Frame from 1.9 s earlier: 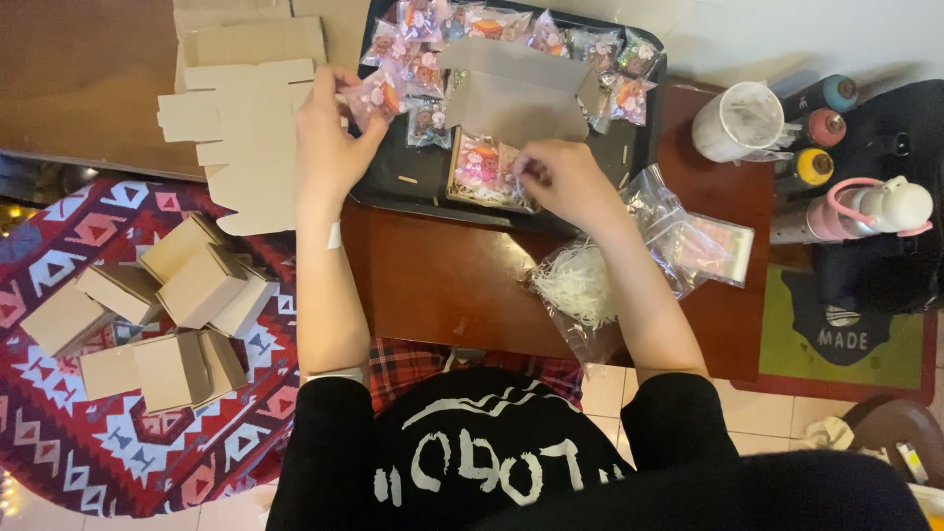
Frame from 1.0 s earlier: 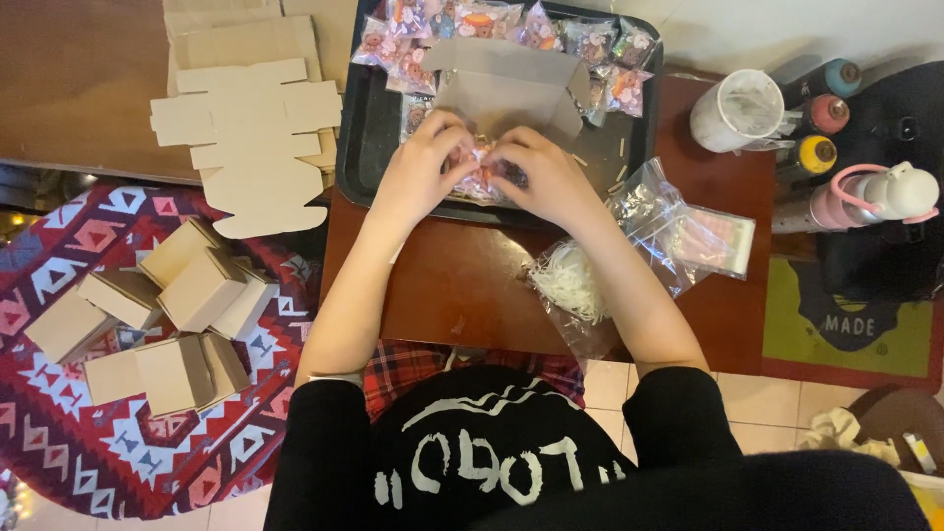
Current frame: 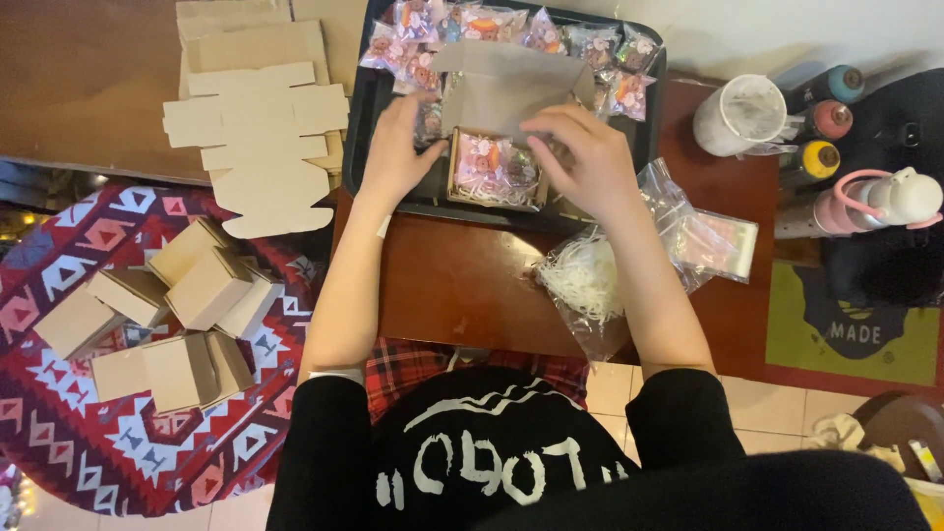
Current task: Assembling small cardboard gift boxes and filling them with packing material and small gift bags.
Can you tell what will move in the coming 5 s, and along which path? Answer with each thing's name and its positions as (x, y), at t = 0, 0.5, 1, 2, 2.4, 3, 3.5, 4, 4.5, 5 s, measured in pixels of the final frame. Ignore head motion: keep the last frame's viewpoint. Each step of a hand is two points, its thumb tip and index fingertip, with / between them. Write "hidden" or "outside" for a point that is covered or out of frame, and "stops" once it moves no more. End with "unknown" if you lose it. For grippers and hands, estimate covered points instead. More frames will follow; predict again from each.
small brown cardboard gift box: (497, 162) (497, 162) (497, 162) (497, 163) (498, 165) (510, 155) (505, 142) (510, 127) stops
small clear gift bag with dark trinkets: (428, 121) (487, 159) (505, 158) (487, 169) hidden hidden hidden hidden hidden hidden
left hand: (441, 143)/(427, 94) (500, 178)/(490, 125) (516, 156)/(508, 144) (443, 145)/(455, 118) (453, 205)/(467, 128) (475, 147)/(466, 111) (482, 163)/(464, 114) (496, 151)/(444, 63) (490, 146)/(445, 63) (491, 145)/(455, 76)
right hand: (534, 138)/(530, 125) (558, 125)/(551, 109) (564, 133)/(582, 115) (536, 182)/(549, 139) (559, 212)/(540, 153) (555, 206)/(561, 148) (552, 161)/(555, 108) (550, 142)/(561, 92) (545, 148)/(564, 79) (543, 148)/(567, 93)

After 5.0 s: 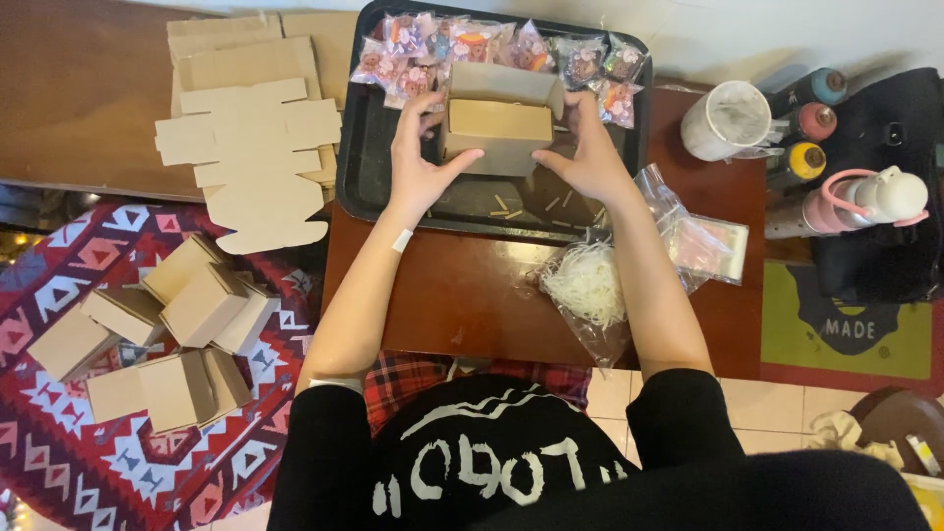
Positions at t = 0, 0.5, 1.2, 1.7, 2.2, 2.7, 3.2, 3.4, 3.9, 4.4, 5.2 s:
small brown cardboard gift box: (499, 133) (507, 136) (503, 164) (506, 169) (506, 165) (509, 169) (510, 168) (504, 167) (507, 171) (503, 172) (513, 168)
left hand: (480, 152)/(442, 86) (491, 163)/(476, 93) (519, 200)/(511, 141) (517, 200)/(509, 145) (516, 196)/(509, 138) (514, 204)/(522, 161) (511, 207)/(520, 174) (511, 199)/(513, 173) (501, 203)/(505, 174) (508, 205)/(499, 145) (512, 201)/(510, 145)
right hand: (532, 154)/(553, 98) (528, 155)/(558, 70) (527, 158)/(534, 144) (534, 157)/(532, 141) (527, 167)/(521, 136) (521, 171)/(522, 135) (532, 173)/(523, 149) (523, 169)/(517, 148) (521, 176)/(517, 148) (518, 181)/(521, 148) (539, 142)/(539, 141)

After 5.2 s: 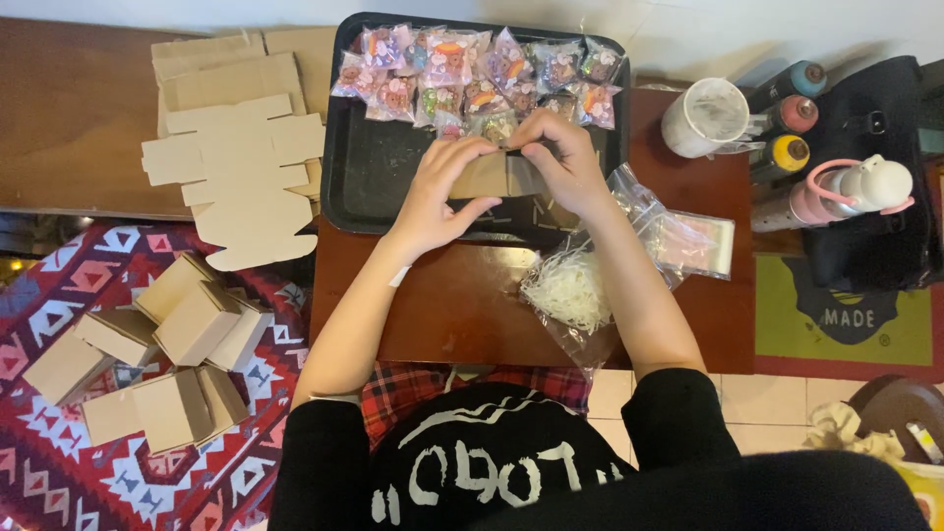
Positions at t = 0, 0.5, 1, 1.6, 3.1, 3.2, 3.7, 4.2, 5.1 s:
small brown cardboard gift box: (497, 174) (480, 149) (465, 142) (467, 166) (475, 166) (477, 167) (479, 165) (477, 166) (463, 141)
left hand: (497, 206)/(492, 151) (460, 167)/(444, 118) (423, 140)/(418, 100) (460, 167)/(432, 116) (492, 201)/(472, 134) (495, 200)/(475, 142) (491, 194)/(474, 143) (494, 191)/(470, 143) (416, 131)/(411, 93)
right hand: (521, 148)/(522, 146) (531, 132)/(534, 100) (530, 145)/(524, 95) (506, 148)/(510, 138) (493, 175)/(496, 138) (501, 171)/(502, 139) (509, 169)/(505, 135) (500, 176)/(502, 143) (523, 143)/(524, 97)

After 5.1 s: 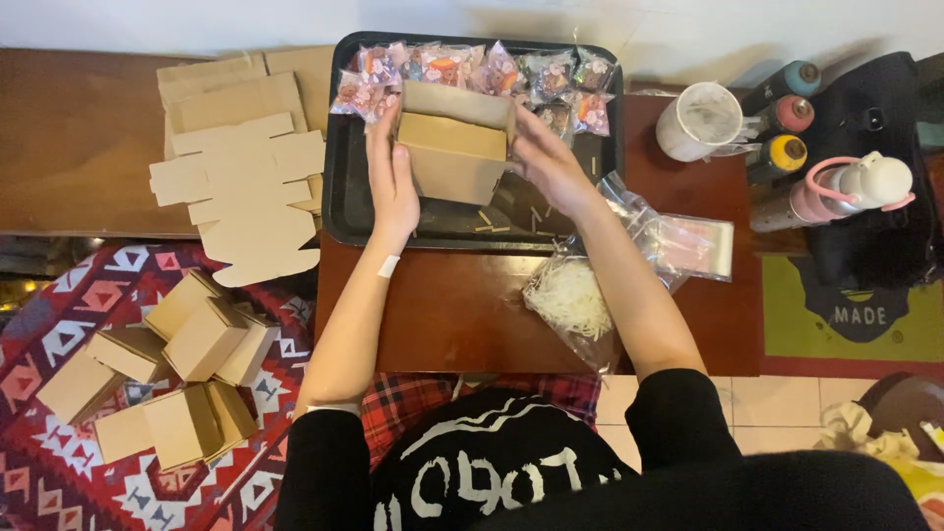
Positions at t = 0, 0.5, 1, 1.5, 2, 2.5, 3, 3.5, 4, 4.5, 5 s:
small brown cardboard gift box: (453, 150) (435, 169) (449, 179) (480, 193) (488, 182) (487, 180) (487, 201) (496, 221) (503, 218) (493, 219) (460, 203)
left hand: (406, 143)/(399, 106) (422, 146)/(395, 119) (443, 158)/(406, 136) (464, 169)/(430, 170) (447, 146)/(439, 152) (436, 171)/(432, 161) (485, 223)/(463, 167) (509, 255)/(492, 202) (511, 252)/(501, 221) (502, 252)/(489, 231) (466, 223)/(436, 204)
right hand: (512, 150)/(512, 105) (486, 181)/(482, 166) (498, 190)/(483, 172) (531, 195)/(515, 162) (539, 207)/(532, 170) (522, 208)/(531, 147) (526, 222)/(535, 159) (507, 224)/(522, 185) (514, 220)/(528, 185) (497, 231)/(513, 190) (455, 208)/(461, 176)

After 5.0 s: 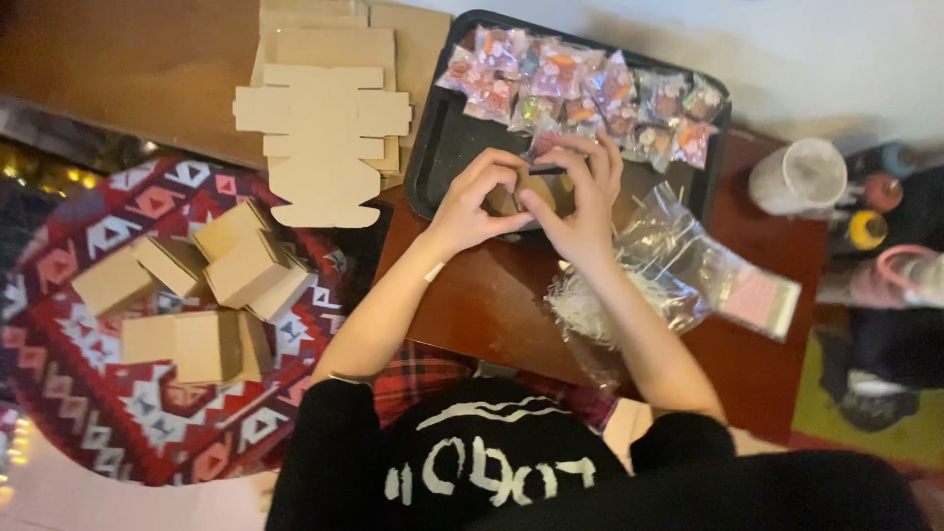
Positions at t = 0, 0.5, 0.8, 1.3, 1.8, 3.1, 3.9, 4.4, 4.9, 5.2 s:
small brown cardboard gift box: (528, 193) (514, 156) (503, 166) (496, 176) (498, 185) (506, 180) (511, 191) (516, 194) (522, 197) (538, 193)
left hand: (527, 215)/(505, 189) (478, 159)/(468, 110) (462, 157)/(457, 114) (459, 153)/(461, 114) (462, 159)/(468, 122) (469, 155)/(465, 119) (500, 186)/(489, 141) (500, 182)/(493, 153) (515, 198)/(512, 175) (521, 200)/(521, 182)
right hand: (522, 197)/(538, 167) (582, 145)/(589, 99) (563, 159)/(564, 127) (550, 173)/(558, 142) (549, 184)/(552, 155) (541, 211)/(563, 135) (552, 208)/(568, 161) (546, 204)/(557, 160) (548, 211)/(533, 164) (582, 258)/(580, 180)

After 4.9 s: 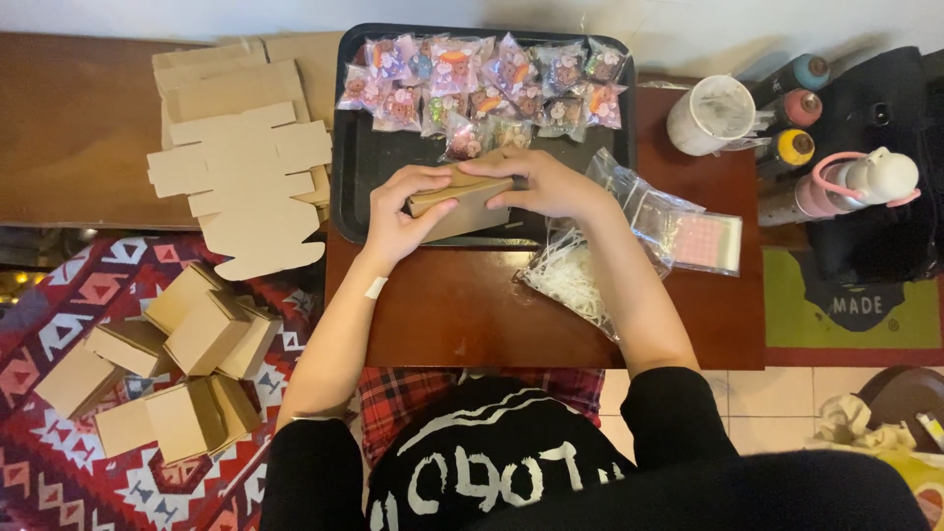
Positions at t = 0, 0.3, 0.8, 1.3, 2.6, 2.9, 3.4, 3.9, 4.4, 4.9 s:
small brown cardboard gift box: (460, 201) (473, 193) (489, 197) (478, 191) (538, 90) (563, 148) (518, 234) (522, 242) (443, 192) (409, 220)
clear plastic bag of white shredded paper: (581, 260) (581, 260) (581, 260) (581, 260) (594, 294) (531, 261) (504, 257) (495, 260) (525, 258) (525, 258)
left hand: (454, 203)/(445, 181) (458, 204)/(452, 186) (488, 225)/(480, 222) (466, 225)/(432, 140) (560, 349)/(582, 311) (491, 299)/(503, 283) (460, 272)/(465, 268) (459, 278)/(455, 256) (460, 276)/(439, 219) (380, 235)/(368, 209)
right hand: (490, 208)/(462, 165) (527, 248)/(504, 173) (520, 183)/(504, 164) (506, 220)/(508, 162) (551, 151)/(596, 80) (577, 208)/(618, 135) (520, 281)/(560, 238) (524, 287)/(561, 244) (459, 251)/(490, 189) (468, 246)/(470, 197)

